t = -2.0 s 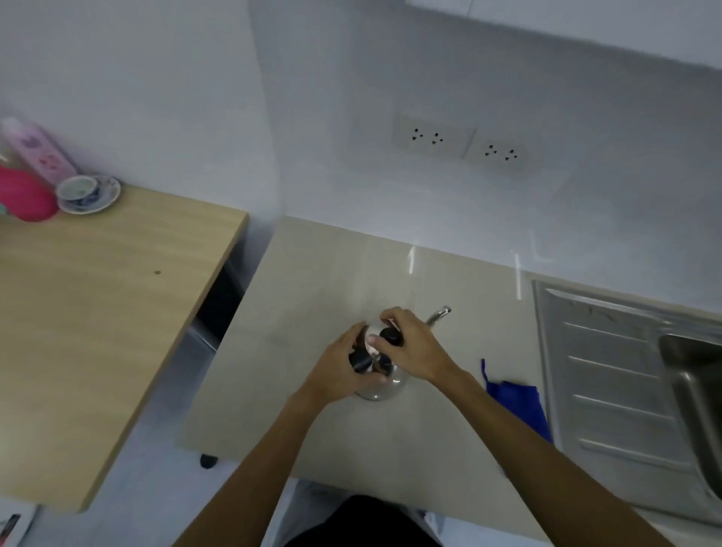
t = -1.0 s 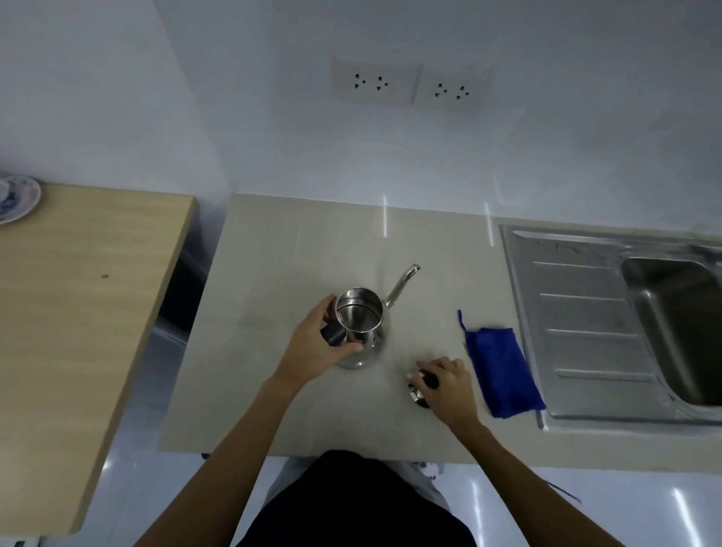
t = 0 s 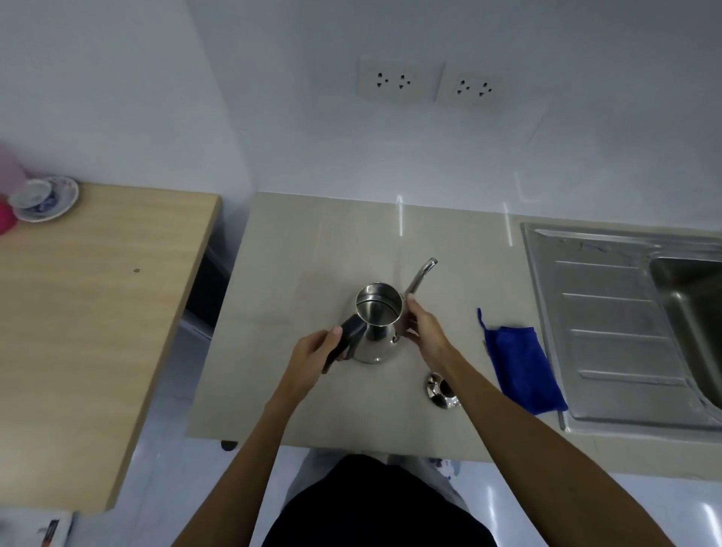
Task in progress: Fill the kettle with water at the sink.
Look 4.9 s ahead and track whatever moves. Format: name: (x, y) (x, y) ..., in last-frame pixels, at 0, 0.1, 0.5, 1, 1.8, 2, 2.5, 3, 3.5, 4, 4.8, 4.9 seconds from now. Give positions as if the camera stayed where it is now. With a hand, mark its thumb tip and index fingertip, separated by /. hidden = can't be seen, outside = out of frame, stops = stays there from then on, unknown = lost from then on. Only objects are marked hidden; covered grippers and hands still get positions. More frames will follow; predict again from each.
steel gooseneck kettle: (376, 327) (376, 327) (416, 330) (721, 441) outside outside outside outside outside outside outside outside
left hand: (341, 323)/(340, 356) (345, 327)/(347, 359) (390, 332)/(389, 366) outside/(712, 491) outside outside outside outside outside outside outside outside
right hand: (406, 299)/(398, 318) (405, 299)/(399, 315) (445, 304)/(433, 314) outside outside outside outside outside outside outside outside outside

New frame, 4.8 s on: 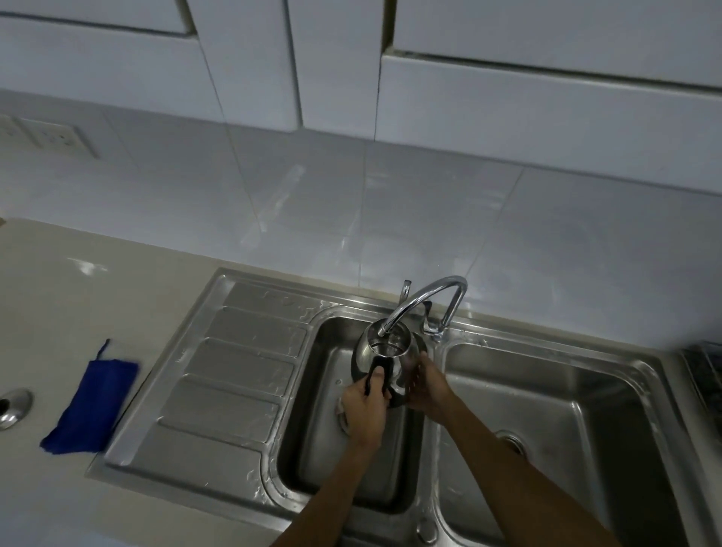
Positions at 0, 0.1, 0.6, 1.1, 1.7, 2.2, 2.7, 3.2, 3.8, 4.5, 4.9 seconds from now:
left hand: (378, 373)/(390, 391) (377, 376)/(389, 393) (380, 380)/(391, 402) stops
right hand: (419, 356)/(397, 369) (419, 356)/(399, 367) (415, 352)/(404, 362) (411, 346)/(402, 362) stops

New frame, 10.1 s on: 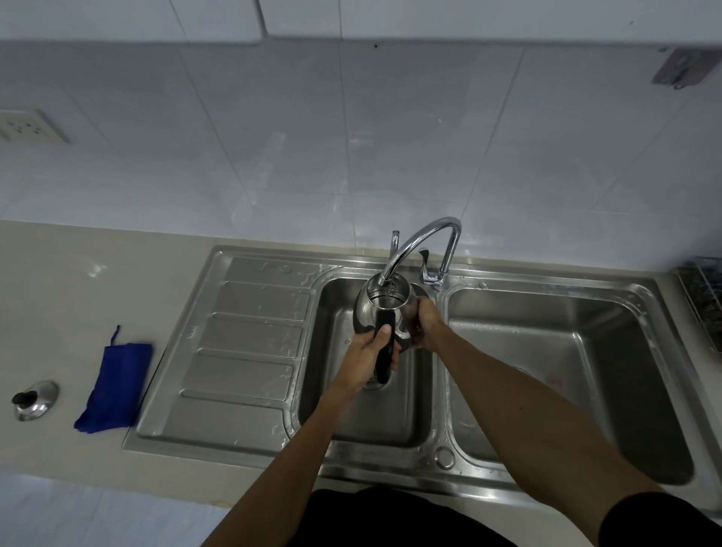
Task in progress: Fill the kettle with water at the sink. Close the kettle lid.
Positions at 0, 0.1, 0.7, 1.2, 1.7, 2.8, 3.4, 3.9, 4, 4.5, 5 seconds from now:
steel gooseneck kettle: (387, 311) (387, 311) (385, 310) (385, 309) (384, 309) (388, 307) (387, 312) (372, 328) (365, 335) (278, 356) (93, 385)
left hand: (388, 327)/(399, 348) (387, 327)/(397, 347) (385, 326)/(397, 347) (385, 324)/(394, 347) (375, 316)/(394, 344) (377, 312)/(393, 340) (373, 317)/(388, 344) (357, 333)/(373, 363) (350, 338)/(366, 369) (240, 372)/(253, 410) (29, 391)/(21, 427)
right hand: (413, 302)/(401, 313) (412, 301)/(402, 312) (411, 303)/(403, 314) (412, 301)/(400, 313) (409, 303)/(399, 313) (415, 261)/(417, 251) (418, 274)/(423, 265) (422, 283)/(413, 273) (411, 295)/(402, 292) (312, 318)/(301, 325) (160, 338)/(142, 352)

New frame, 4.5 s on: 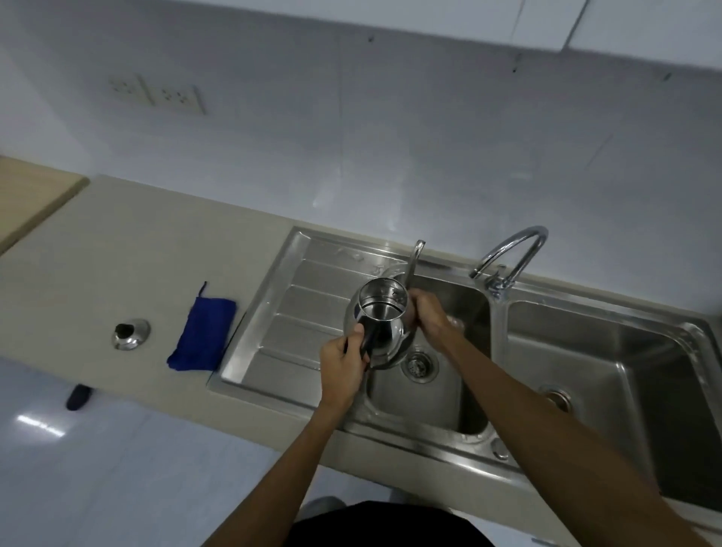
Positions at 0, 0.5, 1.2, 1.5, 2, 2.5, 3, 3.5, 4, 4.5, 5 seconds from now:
steel gooseneck kettle: (380, 323) (227, 317) (89, 271) (69, 263) (67, 257) (71, 257) (59, 253) (55, 252) (42, 255) (53, 256) (56, 255)
steel kettle lid with black knob: (130, 334) (130, 334) (130, 334) (130, 334) (130, 334) (130, 334) (128, 334) (91, 278) (66, 232) stops
left hand: (356, 326)/(367, 360) (186, 310)/(178, 338) (28, 259)/(36, 290) (27, 251)/(21, 274) (36, 244)/(18, 260) (33, 240)/(21, 259) (42, 264)/(59, 231) (43, 263)/(61, 227) (40, 260)/(57, 221) (46, 262)/(63, 225) (50, 260)/(65, 224)
right hand: (405, 297)/(393, 301) (276, 290)/(265, 298) (141, 254)/(135, 257) (116, 246)/(113, 250) (113, 243)/(111, 247) (116, 248)/(119, 253) (114, 337)/(125, 320) (71, 276)/(79, 263) (49, 229)/(56, 221) (51, 229)/(46, 219) (60, 231)/(52, 220)

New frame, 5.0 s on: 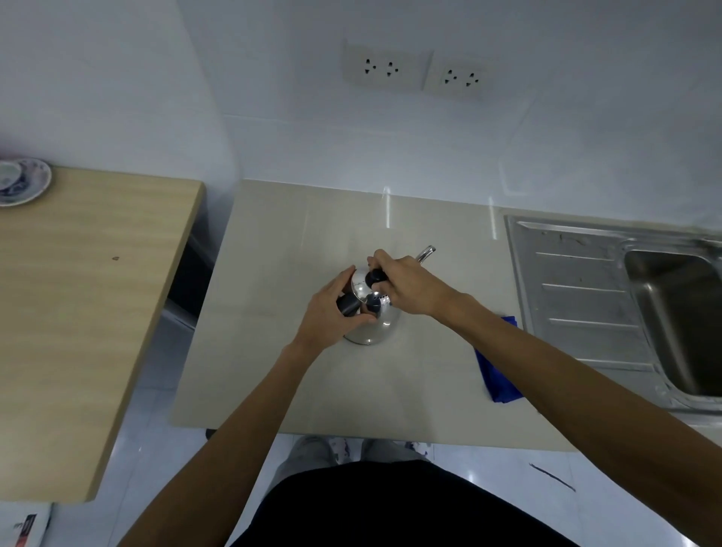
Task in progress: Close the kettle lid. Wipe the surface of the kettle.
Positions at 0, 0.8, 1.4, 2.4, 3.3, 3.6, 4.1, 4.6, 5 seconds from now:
steel gooseneck kettle: (370, 311) (386, 314) (396, 314) (386, 299) (387, 302) (393, 302) (399, 309) (369, 327) (368, 314)
steel kettle lid with black knob: (372, 281) (380, 292) (380, 292) (380, 292) (380, 292) (380, 292) (380, 292) (362, 310) (357, 299)
blue cloth: (499, 363) (499, 363) (504, 346) (399, 300) (403, 312) (393, 328) (406, 285) (409, 351) (385, 313)
left hand: (375, 320)/(354, 269) (381, 293)/(363, 268) (386, 283)/(385, 266) (386, 281)/(383, 270) (383, 280)/(384, 273) (384, 281)/(385, 275) (397, 280)/(394, 265) (368, 294)/(375, 273) (363, 278)/(352, 253)
right hand: (380, 283)/(379, 272) (452, 321)/(453, 314) (483, 358)/(490, 340) (403, 282)/(400, 277) (402, 318)/(415, 305) (406, 328)/(409, 316) (412, 270)/(399, 274) (423, 335)/(412, 335) (395, 295)/(380, 289)

